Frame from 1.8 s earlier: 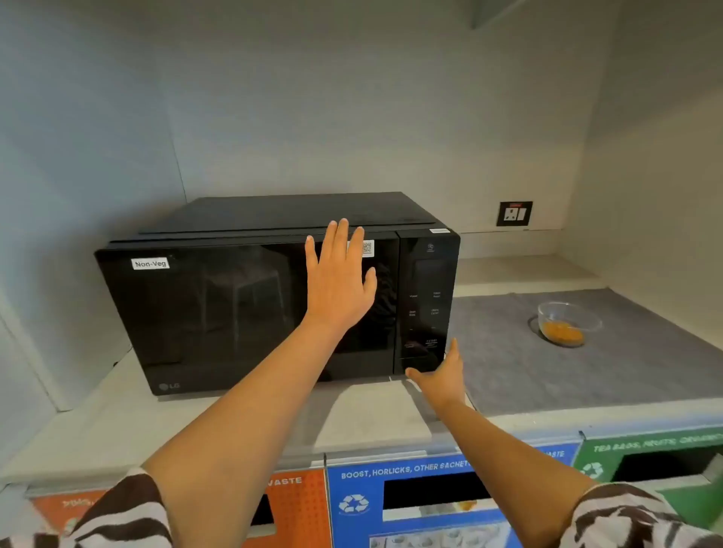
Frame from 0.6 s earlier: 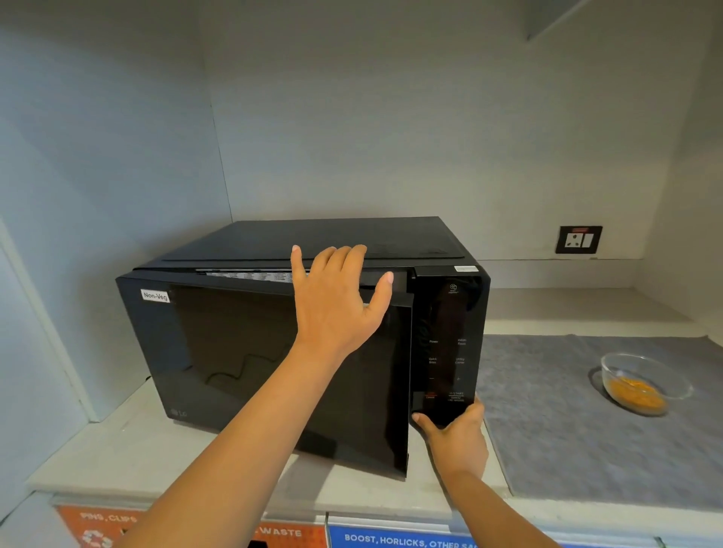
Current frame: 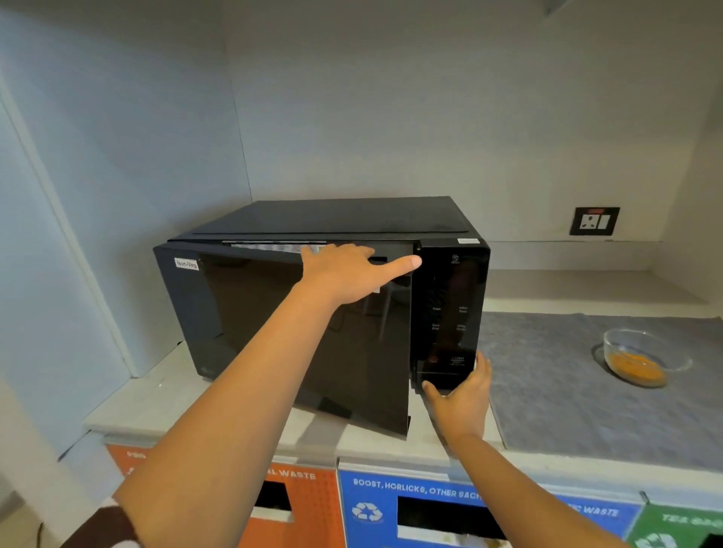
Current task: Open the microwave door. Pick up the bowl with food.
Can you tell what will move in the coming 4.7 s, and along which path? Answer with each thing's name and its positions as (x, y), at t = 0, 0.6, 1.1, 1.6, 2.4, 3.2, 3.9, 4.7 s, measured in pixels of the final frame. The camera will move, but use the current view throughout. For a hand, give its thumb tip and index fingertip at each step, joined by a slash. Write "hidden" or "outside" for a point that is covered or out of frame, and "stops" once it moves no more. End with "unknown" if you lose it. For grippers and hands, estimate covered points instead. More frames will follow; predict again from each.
black microwave door: (282, 330) (277, 343) (259, 360) (171, 368) (150, 358) (123, 363) stops
left hand: (413, 259)/(372, 249) (377, 307)/(331, 265) (249, 382)/(236, 360) outside outside (342, 479)/(336, 437) (624, 393)/(602, 370) (587, 367)/(569, 355)
right hand: (422, 378)/(474, 352) (421, 413)/(473, 386) (386, 502)/(450, 452) (316, 536)/(374, 465) (264, 518)/(323, 447) (470, 490)/(507, 436) outside (680, 357)/(698, 367)

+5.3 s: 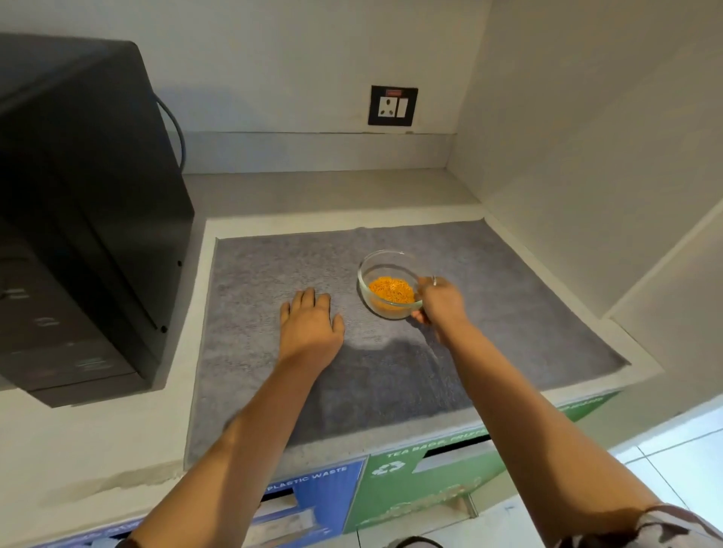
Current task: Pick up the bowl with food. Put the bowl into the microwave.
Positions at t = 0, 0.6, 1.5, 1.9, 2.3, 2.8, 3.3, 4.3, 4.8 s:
glass bowl with orange food: (392, 285) (383, 266) (255, 432) outside outside outside outside outside outside
left hand: (337, 310)/(324, 290) (336, 311)/(324, 292) (195, 422)/(250, 398) outside outside outside outside outside outside
right hand: (423, 287)/(414, 295) (422, 269)/(409, 267) (314, 433)/(296, 445) (41, 538)/outside unknown

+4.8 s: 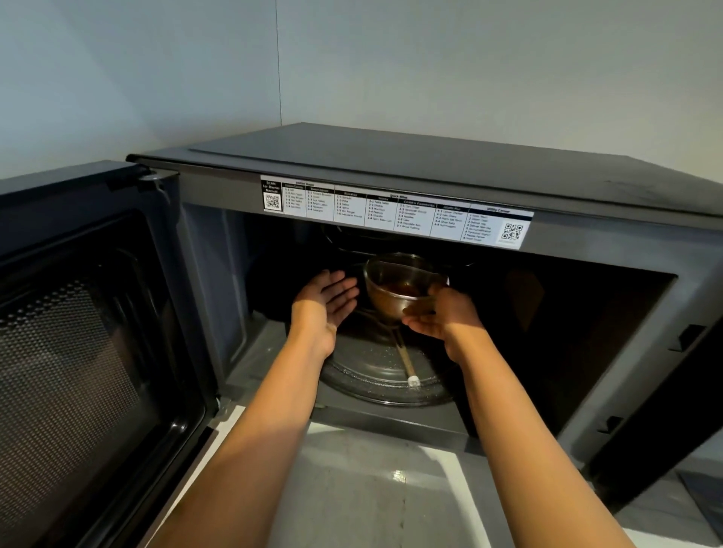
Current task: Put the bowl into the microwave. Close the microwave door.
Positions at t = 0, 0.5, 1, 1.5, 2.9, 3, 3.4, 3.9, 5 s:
glass bowl with orange food: (404, 288) (397, 290) (394, 287) (388, 297) (403, 303) stops
left hand: (328, 274)/(350, 276) (329, 272)/(348, 272) (326, 267)/(346, 268) (324, 275)/(346, 277) (393, 376)/(415, 371) (415, 395)/(437, 392) (582, 543)/(604, 540) unknown
right hand: (428, 288)/(418, 292) (424, 290)/(415, 297) (422, 286)/(410, 288) (419, 286)/(405, 296) (505, 361)/(507, 343) (524, 372)/(523, 352) (715, 492)/(655, 413) unknown

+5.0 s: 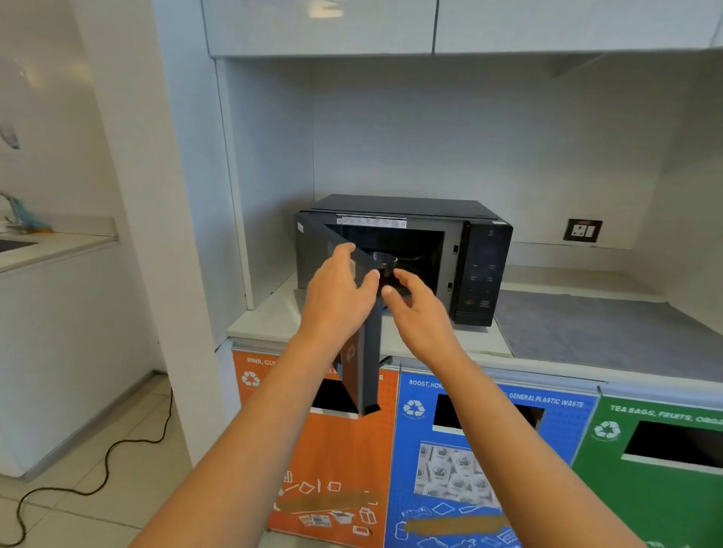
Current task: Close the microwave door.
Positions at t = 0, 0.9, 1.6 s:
black microwave door: (337, 305) (375, 284) (370, 276)
left hand: (375, 265)/(354, 238) (397, 260)/(385, 245) (427, 251)/(418, 238)
right hand: (385, 284)/(395, 263) (455, 240)/(460, 229) (458, 233)/(458, 222)

